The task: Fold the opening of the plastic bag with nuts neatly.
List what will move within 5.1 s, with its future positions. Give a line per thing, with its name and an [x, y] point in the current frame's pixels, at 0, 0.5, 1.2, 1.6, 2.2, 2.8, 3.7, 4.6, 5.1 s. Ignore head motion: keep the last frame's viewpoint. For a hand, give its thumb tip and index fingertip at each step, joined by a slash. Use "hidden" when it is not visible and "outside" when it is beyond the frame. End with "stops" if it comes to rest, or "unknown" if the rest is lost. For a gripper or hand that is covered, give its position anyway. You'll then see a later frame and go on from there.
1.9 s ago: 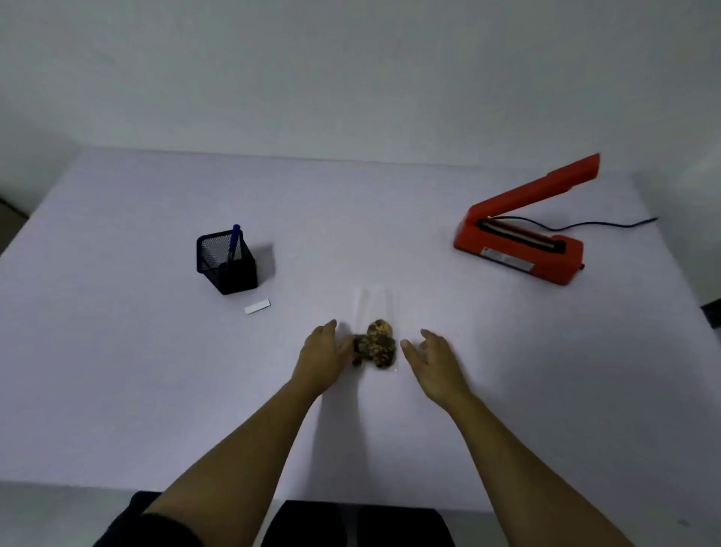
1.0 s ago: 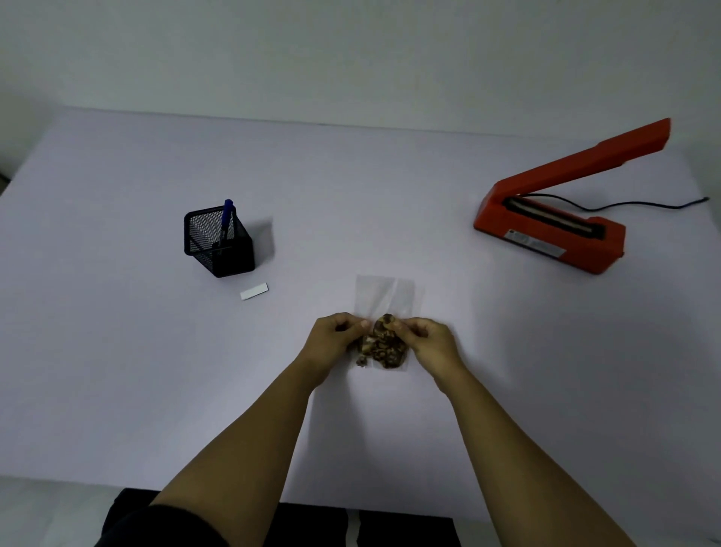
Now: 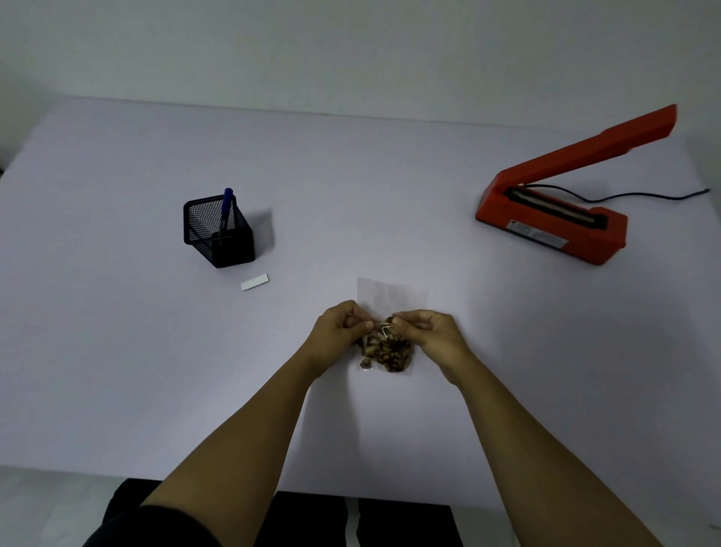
clear plastic bag of nuts: [388, 333] [385, 343] [387, 350] stops
left hand: [372, 325]/[374, 320] [378, 334]/[371, 337] [384, 331]/[383, 324] [383, 332]/[382, 332] [371, 331]/[375, 327] [370, 331]/[366, 320] [374, 320]/[373, 325] [366, 322]/[368, 323] [368, 324]/[368, 301]
right hand: [392, 323]/[392, 317] [390, 333]/[393, 324] [395, 334]/[398, 331] [393, 334]/[396, 331] [402, 335]/[401, 325] [404, 334]/[400, 327] [397, 323]/[402, 326] [403, 327]/[400, 324] [404, 328]/[406, 301]

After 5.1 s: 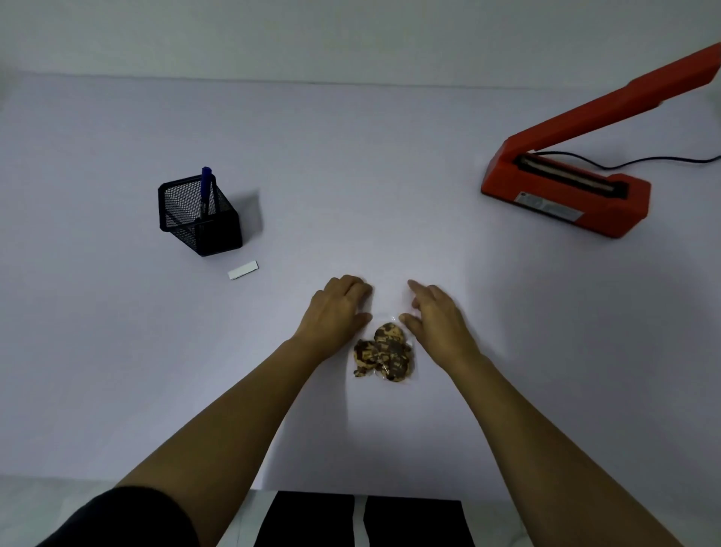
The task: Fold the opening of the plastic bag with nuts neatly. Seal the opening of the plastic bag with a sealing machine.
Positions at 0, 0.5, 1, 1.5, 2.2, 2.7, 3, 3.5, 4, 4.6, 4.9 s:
red heat sealing machine: [566, 192] [566, 192] [566, 192] [566, 192] [566, 192] [566, 192] [566, 192] [571, 188] [573, 243] [566, 262] [566, 262]
left hand: [367, 311]/[366, 286] [365, 313]/[374, 294] [364, 317]/[376, 308] [365, 313]/[374, 285] [365, 314]/[371, 278] [379, 294]/[372, 256] [450, 237]/[441, 200] [513, 194]/[505, 170] [501, 243]/[503, 205] [412, 255]/[399, 221] [354, 299]/[335, 293]
right hand: [405, 314]/[407, 284] [406, 312]/[399, 291] [408, 316]/[395, 309] [405, 312]/[405, 286] [410, 310]/[415, 285] [421, 294]/[431, 275] [508, 252]/[520, 235] [603, 238]/[649, 210] [609, 302]/[659, 271] [519, 332]/[543, 319] [423, 308]/[434, 312]

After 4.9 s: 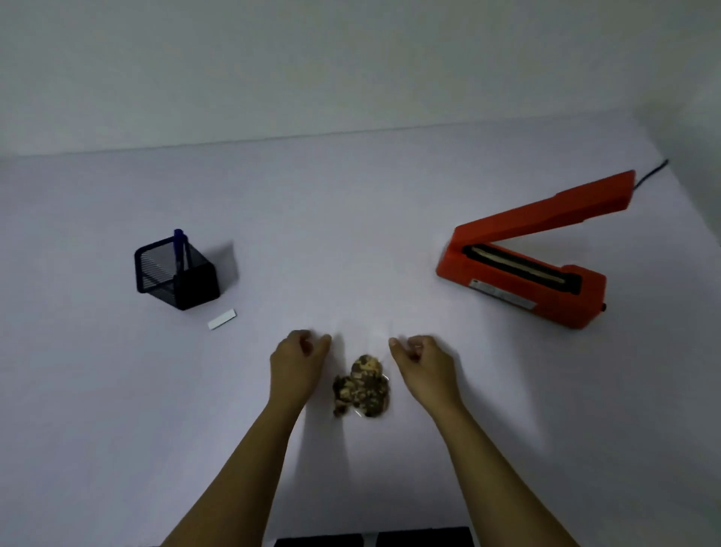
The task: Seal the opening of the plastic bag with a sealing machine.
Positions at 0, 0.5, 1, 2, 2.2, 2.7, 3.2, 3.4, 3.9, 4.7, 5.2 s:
clear plastic bag of nuts: [363, 373] [360, 375] [449, 350] [510, 311] [509, 310] [506, 313] stops
red heat sealing machine: [522, 281] [522, 281] [522, 281] [522, 281] [522, 281] [522, 281] [520, 275] [511, 277] stops
left hand: [326, 337]/[310, 332] [345, 347]/[343, 356] [438, 325]/[442, 325] [490, 283]/[500, 298] [490, 282]/[499, 297] [486, 282]/[492, 297] stops
right hand: [392, 338]/[406, 340] [378, 348]/[380, 349] [480, 333]/[478, 334] [541, 294]/[537, 296] [545, 292]/[543, 295] [663, 163]/[661, 134] [602, 223]/[603, 191] [588, 258]/[597, 229] [576, 273]/[588, 244] stops

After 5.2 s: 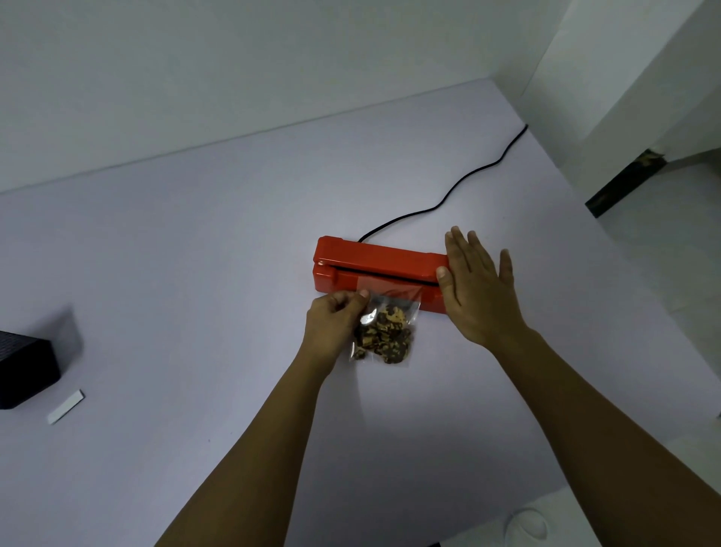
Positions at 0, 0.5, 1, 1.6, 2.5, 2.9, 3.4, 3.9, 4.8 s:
clear plastic bag of nuts: [385, 323] [386, 321] [387, 321] [389, 318] [418, 308] [326, 382] [266, 433] [269, 429] [232, 445]
red heat sealing machine: [392, 275] [392, 277] [396, 278] [394, 276] [395, 276] [406, 260] stops
left hand: [363, 291]/[371, 306] [364, 290]/[372, 306] [364, 290]/[371, 307] [366, 274]/[371, 287] [392, 245]/[388, 253] [286, 334]/[296, 344] [224, 401]/[231, 416] [241, 392]/[234, 403] outside
right hand: [443, 269]/[452, 231] [441, 266]/[452, 223] [325, 197]/[337, 73] [433, 308]/[468, 244] [438, 304]/[473, 242] [365, 350]/[359, 337] [288, 404]/[287, 402] [288, 397]/[292, 387] [26, 338]/[33, 333]

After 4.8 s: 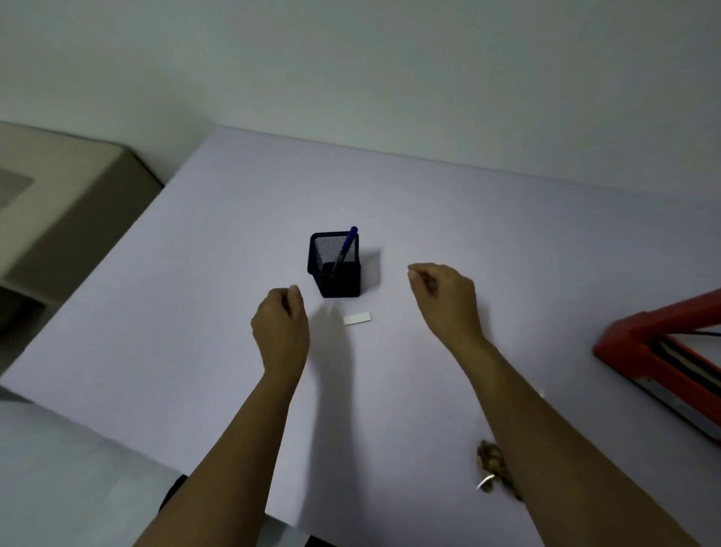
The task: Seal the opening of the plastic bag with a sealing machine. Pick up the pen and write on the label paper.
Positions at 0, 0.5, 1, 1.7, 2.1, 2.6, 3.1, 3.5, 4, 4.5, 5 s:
blue marker pen: [345, 249] [338, 246] [368, 188] [463, 232] [501, 219] [443, 317] [419, 325] [408, 316] [396, 322] stops
small blue pen cap: hidden hidden [343, 230] [427, 259] [380, 308] [281, 346] stops
left hand: [286, 284]/[295, 304] [306, 254]/[318, 271] [332, 226]/[335, 217] [426, 250]/[418, 268] [373, 309]/[376, 311] [281, 348]/[281, 350] [328, 339]/[330, 335] [348, 327]/[347, 313] [350, 327]/[349, 317] [355, 336]/[351, 326] [349, 321]/[349, 315]
right hand: [408, 268]/[404, 265] [337, 231]/[340, 225] [387, 141]/[388, 144] [459, 222]/[449, 244] [495, 207]/[479, 227] [409, 289]/[412, 313] [385, 298]/[391, 318] [376, 294]/[382, 313] [364, 296]/[372, 313] stops

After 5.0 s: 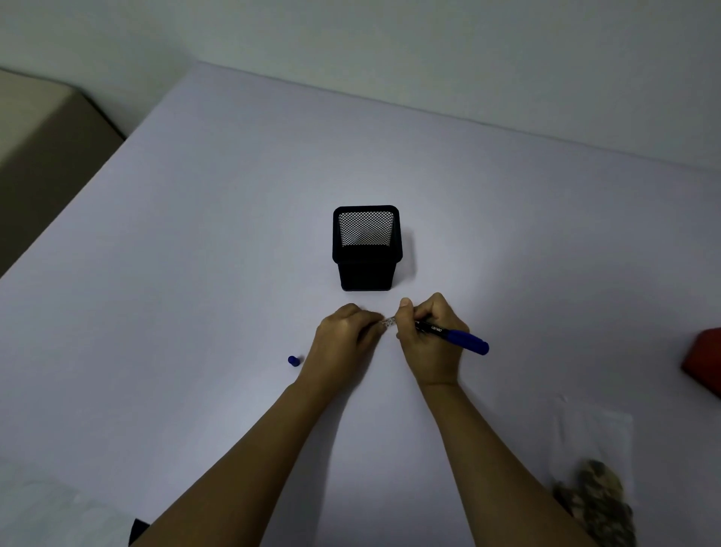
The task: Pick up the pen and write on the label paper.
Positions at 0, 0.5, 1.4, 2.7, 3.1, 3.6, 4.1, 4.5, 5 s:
blue marker pen: [445, 334] [440, 324] [428, 329] [424, 328] [426, 329] [425, 332] [424, 335] [420, 340] [422, 341]
left hand: [382, 324]/[380, 316] [373, 332]/[371, 324] stops
right hand: [404, 298]/[413, 320] [394, 301]/[407, 320] [388, 304]/[400, 322] [389, 305]/[401, 322] [392, 305]/[403, 322] stops

